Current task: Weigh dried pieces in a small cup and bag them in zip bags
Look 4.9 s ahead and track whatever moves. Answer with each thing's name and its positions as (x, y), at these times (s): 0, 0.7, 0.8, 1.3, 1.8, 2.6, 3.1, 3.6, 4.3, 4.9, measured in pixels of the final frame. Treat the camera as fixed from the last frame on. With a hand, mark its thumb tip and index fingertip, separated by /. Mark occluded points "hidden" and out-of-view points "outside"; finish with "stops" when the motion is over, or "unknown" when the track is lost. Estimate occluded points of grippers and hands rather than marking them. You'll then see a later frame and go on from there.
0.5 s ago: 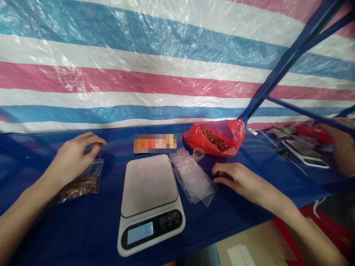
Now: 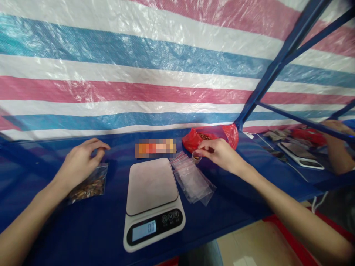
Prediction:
right hand: (196, 149)/(200, 153) (203, 140)/(194, 140) (203, 139)/(196, 140) (203, 132)/(204, 134) (194, 152)/(194, 152) (204, 134)/(204, 136) (193, 154)/(196, 159) (190, 148)/(191, 154) (191, 148)/(187, 151) (205, 155)/(205, 154)

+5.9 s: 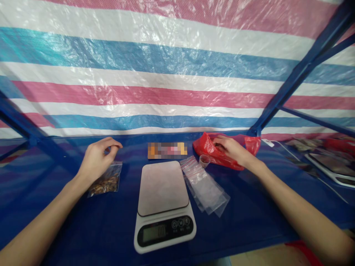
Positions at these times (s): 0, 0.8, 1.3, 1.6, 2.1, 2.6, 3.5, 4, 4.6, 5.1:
right hand: (216, 146)/(210, 149) (217, 140)/(215, 140) (220, 139)/(217, 140) (223, 137)/(220, 139) (206, 158)/(204, 160) (215, 144)/(210, 146) (211, 167)/(210, 166) (213, 166)/(213, 164) (210, 152)/(206, 152) (220, 148)/(213, 143)

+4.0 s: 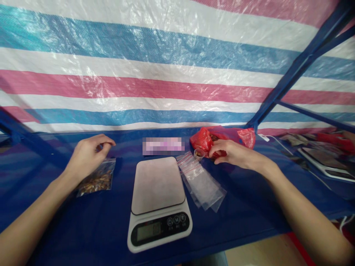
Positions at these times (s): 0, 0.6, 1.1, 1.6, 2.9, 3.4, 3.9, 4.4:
right hand: (210, 162)/(210, 159) (206, 147)/(203, 147) (217, 143)/(209, 139) (217, 144)/(210, 143) (212, 137)/(213, 137) (205, 140)/(204, 141) (198, 153)/(195, 154) (216, 142)/(211, 140)

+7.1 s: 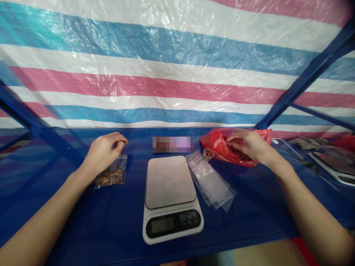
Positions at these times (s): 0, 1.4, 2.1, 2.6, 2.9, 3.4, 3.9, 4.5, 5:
left hand: (123, 142)/(127, 145) (124, 142)/(128, 145) (125, 142)/(130, 145) (126, 143)/(131, 147) (127, 143)/(131, 147) (124, 143)/(127, 145) (127, 143)/(131, 147) (126, 144)/(132, 146) (126, 144)/(135, 144)
right hand: (230, 142)/(227, 144) (211, 152)/(207, 156) (206, 154)/(204, 154) (228, 134)/(223, 136) (225, 136)/(220, 137) (206, 156)/(203, 161) (205, 160)/(202, 163) (211, 149)/(206, 150) (233, 134)/(229, 135)

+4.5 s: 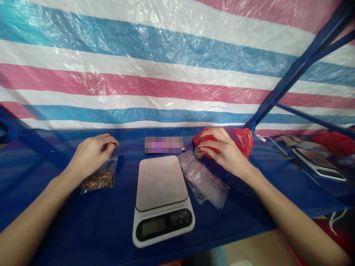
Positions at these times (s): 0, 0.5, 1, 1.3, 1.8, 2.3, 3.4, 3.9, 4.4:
red plastic bag of dried pieces: (225, 142) (225, 142) (223, 146) (232, 154) (232, 154) stops
right hand: (202, 148)/(197, 149) (223, 133)/(220, 134) (219, 143)/(208, 142) (226, 149)/(209, 143) (221, 147)/(210, 145) (224, 137)/(221, 137) (200, 151)/(199, 153) (199, 148)/(199, 153) (221, 140)/(222, 144)

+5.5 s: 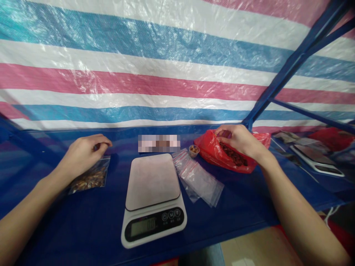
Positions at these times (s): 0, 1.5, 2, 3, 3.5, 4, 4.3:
small brown dried piece: (217, 137) (212, 133) (193, 148) stops
right hand: (218, 138)/(216, 137) (212, 132)/(213, 133) (193, 147)/(195, 150) (196, 144)/(190, 145) (206, 145)/(191, 146) (207, 144)/(192, 145) (198, 144)/(192, 146)

